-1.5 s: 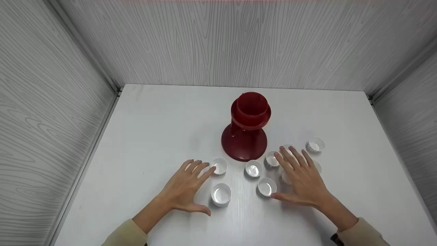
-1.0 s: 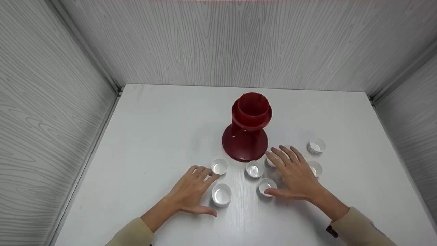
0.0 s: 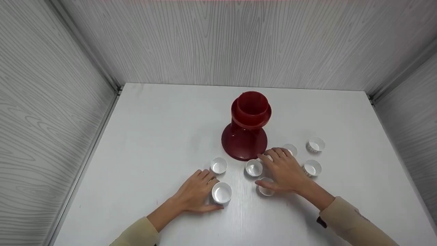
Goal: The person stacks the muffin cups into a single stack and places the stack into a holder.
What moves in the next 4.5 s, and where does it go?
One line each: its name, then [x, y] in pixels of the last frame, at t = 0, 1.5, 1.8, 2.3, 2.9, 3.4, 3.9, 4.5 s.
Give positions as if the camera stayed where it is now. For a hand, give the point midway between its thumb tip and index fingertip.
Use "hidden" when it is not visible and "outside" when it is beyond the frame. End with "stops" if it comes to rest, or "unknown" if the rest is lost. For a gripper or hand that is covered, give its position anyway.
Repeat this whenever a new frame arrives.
white paper muffin cup: [221, 193] [233, 193] [233, 193] [234, 192] [239, 192] [243, 191] stops
white paper muffin cup: [254, 168] [253, 168] [253, 168] [255, 168] [260, 168] [263, 169] [264, 172] [259, 178]
left hand: [218, 191] [227, 192] [227, 192] [229, 191] [232, 190] [237, 190] stops
right hand: [254, 164] [252, 164] [251, 164] [253, 164] [257, 164] [260, 166] [260, 169] [256, 175]

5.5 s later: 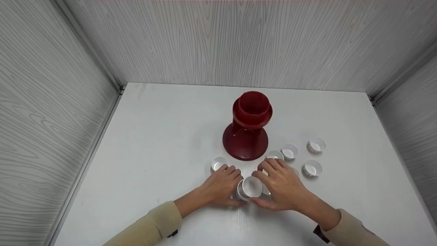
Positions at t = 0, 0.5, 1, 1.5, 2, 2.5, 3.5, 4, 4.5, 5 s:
right hand: [250, 183] [247, 185] [245, 186] [245, 186] [244, 185] [245, 185] [255, 180] [260, 178] [263, 179] [264, 180]

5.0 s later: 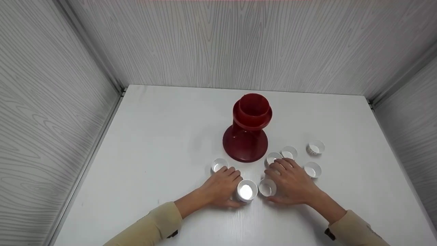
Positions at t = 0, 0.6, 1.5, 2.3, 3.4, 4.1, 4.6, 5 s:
white paper muffin cup: [267, 188] [267, 188] [267, 188] [268, 185] [267, 182] [266, 178] [259, 182] [255, 185]
right hand: [263, 182] [263, 183] [264, 185] [266, 183] [263, 179] [261, 175] [255, 179] [251, 182]

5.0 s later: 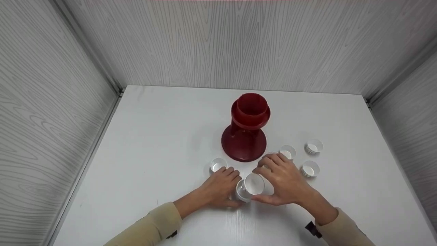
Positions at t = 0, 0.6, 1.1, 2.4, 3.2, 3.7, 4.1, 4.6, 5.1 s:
white paper muffin cup: [254, 184] [249, 188] stops
right hand: [250, 181] [246, 185] [244, 185] [243, 186] [251, 184] [260, 180] [265, 174] [267, 167] [269, 159]

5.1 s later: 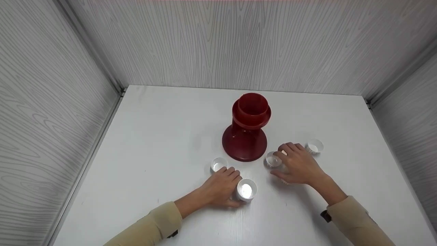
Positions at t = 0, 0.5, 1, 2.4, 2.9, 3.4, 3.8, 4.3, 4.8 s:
white paper muffin cup: [273, 160] [274, 160] [273, 160] [272, 161] [271, 162] [270, 163] [269, 162] [269, 163] [265, 168]
right hand: [270, 159] [270, 157] [271, 156] [269, 157] [268, 158] [267, 160] [266, 159] [265, 160] [262, 165]

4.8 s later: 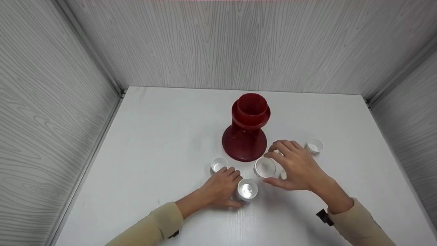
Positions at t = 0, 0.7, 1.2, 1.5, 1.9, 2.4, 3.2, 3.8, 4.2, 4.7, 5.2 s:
white paper muffin cup: [265, 167] [257, 177] [253, 183] [251, 184] [250, 186] stops
right hand: [262, 164] [254, 174] [249, 180] [247, 181] [247, 183] [245, 185] [245, 185] [246, 183] [253, 179] [268, 171] [278, 169]

